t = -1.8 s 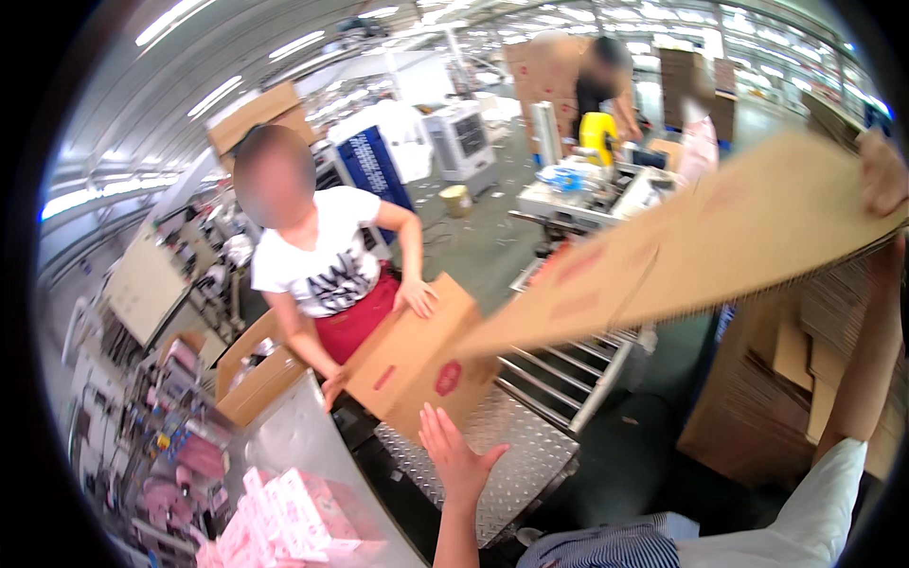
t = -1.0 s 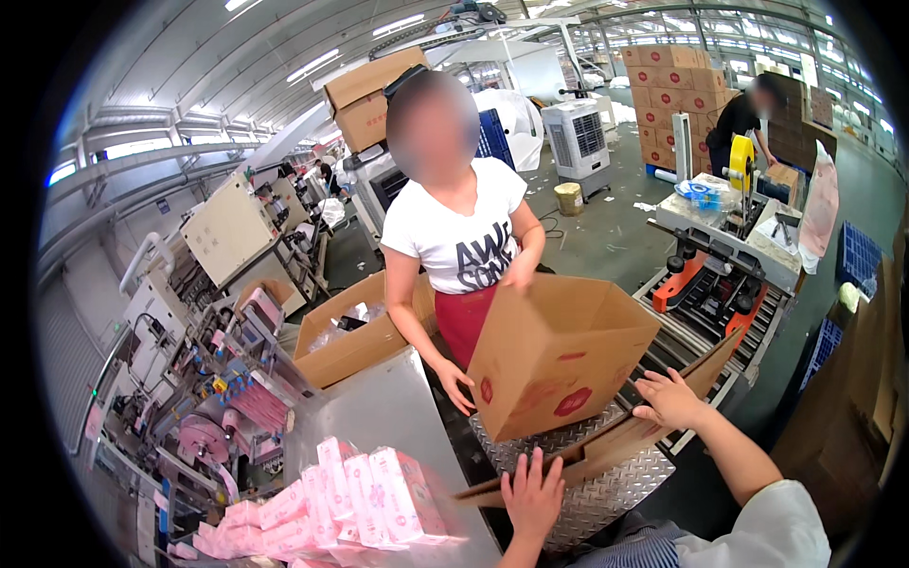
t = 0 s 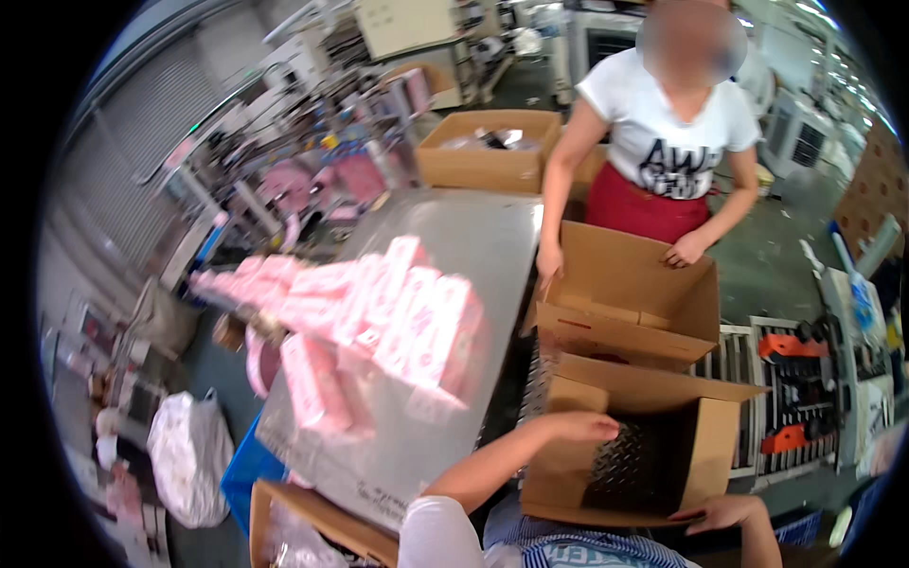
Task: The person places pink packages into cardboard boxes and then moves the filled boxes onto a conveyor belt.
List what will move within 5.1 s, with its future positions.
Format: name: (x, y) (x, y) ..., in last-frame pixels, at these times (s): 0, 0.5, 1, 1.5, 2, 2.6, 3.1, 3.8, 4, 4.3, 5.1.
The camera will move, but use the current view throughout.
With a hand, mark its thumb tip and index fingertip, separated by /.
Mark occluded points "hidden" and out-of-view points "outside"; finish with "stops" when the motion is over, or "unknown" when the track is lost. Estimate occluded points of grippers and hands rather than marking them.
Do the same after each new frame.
brown cardboard box: (635, 443) (620, 440) (576, 429) (567, 434) (667, 430) (619, 456) (600, 444) (586, 436) stops
two pink tissue packs: hidden hidden hidden hidden hidden hidden (369, 343) (417, 391) (505, 449) (548, 437) (525, 438)
left hand: (615, 439)/(617, 435) (612, 447)/(610, 417) (508, 386)/(484, 359) (494, 396)/(473, 374) (569, 443)/(556, 417) (498, 449)/(496, 413) (402, 380)/(375, 365) (392, 421)/(395, 415) (444, 448)/(461, 443) (522, 478)/(520, 435) (368, 371)/(378, 339)
right hand: (682, 532)/(675, 516) (688, 431)/(691, 423) (671, 453)/(664, 459) (657, 464)/(637, 464) (707, 467)/(695, 461) (740, 450)/(748, 440) (685, 434)/(709, 401) (434, 402)/(449, 374) (547, 424)/(546, 421) (572, 455)/(573, 426) (469, 380)/(463, 375)

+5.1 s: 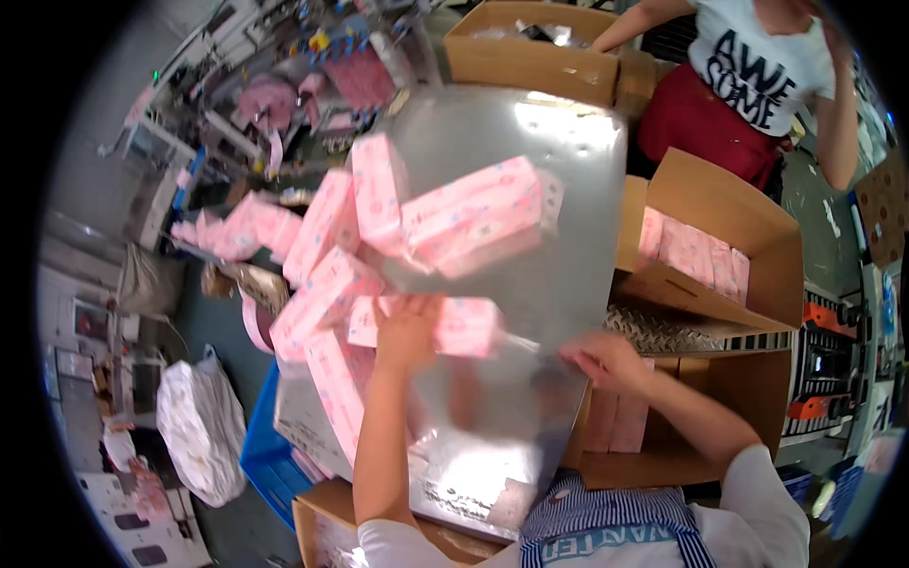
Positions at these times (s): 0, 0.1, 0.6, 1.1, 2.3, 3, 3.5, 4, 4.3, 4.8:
two pink tissue packs: (618, 412) (618, 412) (618, 412) (618, 412) (625, 393) stops
three pink tissue packs: (426, 325) (457, 377) (473, 395) (480, 389) (680, 397) (687, 394) stops
small clear plastic bag: hidden hidden hidden hidden hidden hidden (359, 516) (356, 559) (550, 475) (675, 434)
left hand: (428, 346)/(440, 300) (431, 406)/(429, 355) (429, 449)/(407, 431) (470, 486)/(448, 462) (645, 416)/(639, 397) (399, 542)/(377, 547) (361, 509)/(364, 511) (346, 556)/(355, 555) (536, 468)/(538, 474) (670, 418)/(667, 429)
right hand: (579, 359)/(569, 352) (525, 301)/(511, 277) (498, 324)/(499, 283) (570, 411)/(555, 347) (698, 369)/(695, 355) (667, 397)/(660, 385) (645, 415)/(641, 408) (624, 421)/(615, 412) (586, 470)/(575, 455) (694, 424)/(688, 402)

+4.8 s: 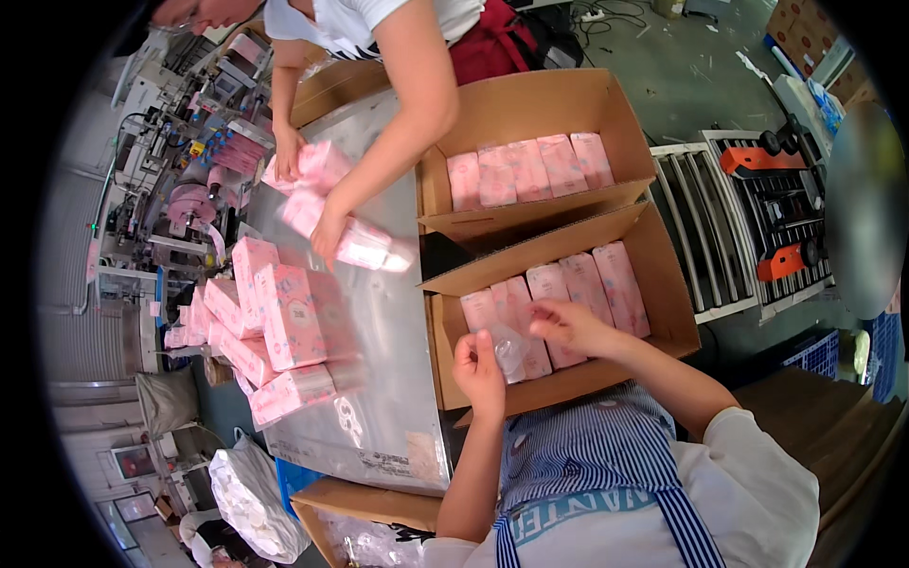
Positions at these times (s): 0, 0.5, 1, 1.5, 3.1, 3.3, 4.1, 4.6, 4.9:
small clear plastic bag: (508, 348) (538, 312) hidden hidden hidden hidden hidden hidden hidden
two pink tissue packs: hidden hidden (290, 394) (290, 394) (350, 394) (338, 366) (506, 341) (458, 345) (458, 345)
three pink tissue packs: hidden hidden hidden hidden hidden hidden (277, 345) (315, 348) (319, 346)
left hand: (479, 334)/(491, 345) (503, 354)/(491, 344) (416, 388)/(416, 377) (359, 540)/(340, 539) (361, 405)/(351, 401) (384, 418)/(361, 404) (394, 340)/(368, 324) (304, 333)/(290, 329) (304, 351)/(294, 350)
right hand: (531, 330)/(526, 309) (523, 301)/(520, 311) (571, 282)/(571, 276) (587, 273)/(592, 265) (372, 386)/(365, 338) (386, 392)/(371, 328) (535, 342)/(547, 314) (375, 375)/(360, 327) (368, 368)/(357, 316)

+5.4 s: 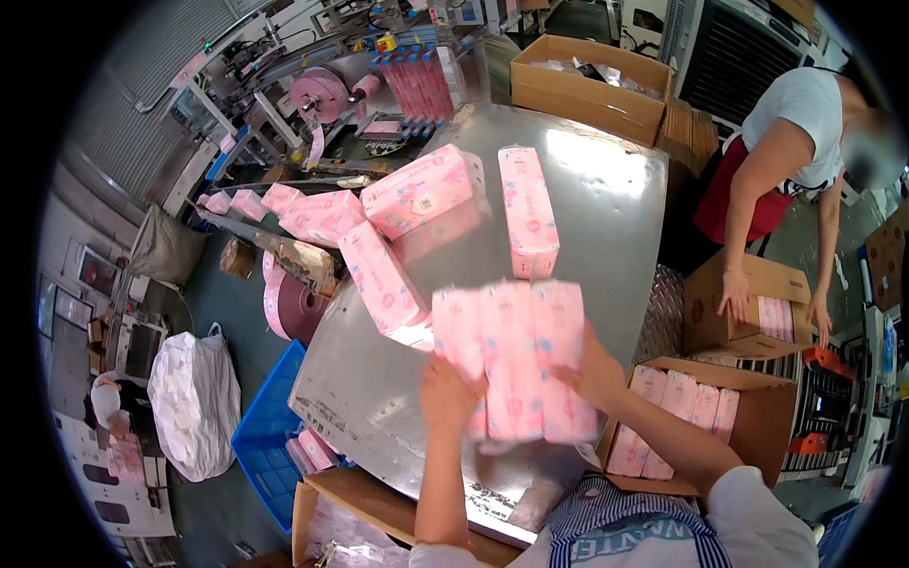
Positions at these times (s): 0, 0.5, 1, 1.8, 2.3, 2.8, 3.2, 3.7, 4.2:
brown cardboard box: (696, 426) (696, 426) (696, 426) (714, 432) (715, 421) (737, 422) (751, 433) (804, 402) (842, 393)
two pink tissue packs: (653, 422) (653, 422) (689, 431) (743, 442) (800, 440) (800, 440) hidden hidden hidden
three pink tissue packs: (511, 362) (553, 405) (761, 423) (813, 441) (813, 441) (813, 441) hidden hidden hidden
left hand: (485, 378)/(437, 362) (490, 443)/(477, 422) (634, 476)/(628, 441) (660, 454)/(649, 441) (620, 422)/(601, 409) (692, 436)/(684, 414) (672, 444)/(656, 415) (730, 421)/(720, 423) (782, 392)/(767, 388)
right hand: (555, 372)/(591, 321) (612, 411)/(613, 361) (760, 468)/(772, 414) (765, 455)/(770, 444) (762, 448)/(768, 440) (740, 455)/(748, 434) (759, 424)/(772, 412) (803, 385)/(809, 385) (804, 405)/(817, 403)

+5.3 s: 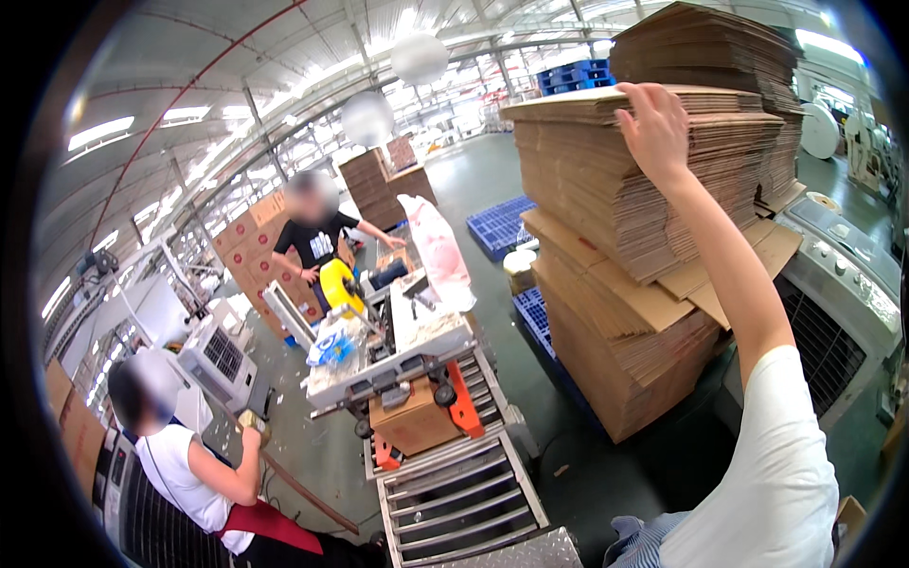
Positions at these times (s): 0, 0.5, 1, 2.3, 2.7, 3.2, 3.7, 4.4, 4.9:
brown cardboard box: (611, 97) (602, 98) (581, 205) outside outside (516, 565) outside outside (531, 565)
left hand: outside outside (504, 551)/(461, 558) outside outside outside outside outside outside
right hand: (623, 114)/(621, 93) (645, 92)/(644, 90) (763, 144)/(721, 106) (522, 501)/(523, 498) (579, 567)/(552, 564) outside (503, 513)/(522, 508) (489, 499)/(472, 499) (491, 473)/(481, 476)

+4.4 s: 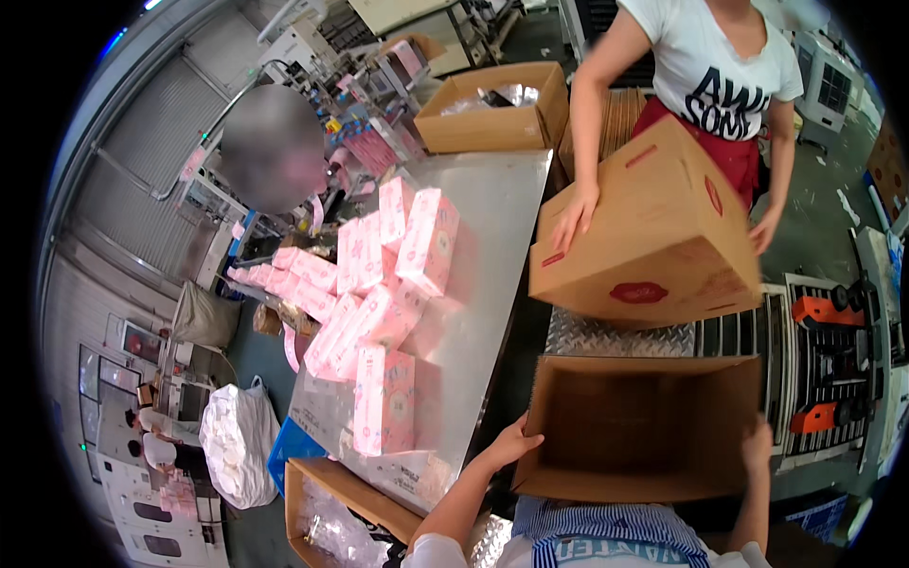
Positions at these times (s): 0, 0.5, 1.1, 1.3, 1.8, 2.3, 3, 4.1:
brown cardboard box: (642, 426) (657, 429) (608, 407) (593, 403) stops
five pink tissue packs: (366, 348) (366, 348) (371, 358) (377, 342) (406, 357) (379, 390) (410, 384) (608, 405)
left hand: (544, 438)/(536, 412) (528, 417)/(510, 383) (406, 429)/(366, 406) (379, 365)/(342, 347) (343, 315)/(311, 313) (361, 443)/(330, 429) (345, 427)/(362, 425) (555, 407)/(542, 380)
right hand: (748, 431)/(756, 412) (767, 442)/(768, 428) (694, 398)/(706, 366) (557, 386)/(557, 355) (453, 395)/(468, 364) (405, 324)/(407, 312) (444, 327)/(461, 322) (660, 395)/(673, 385)

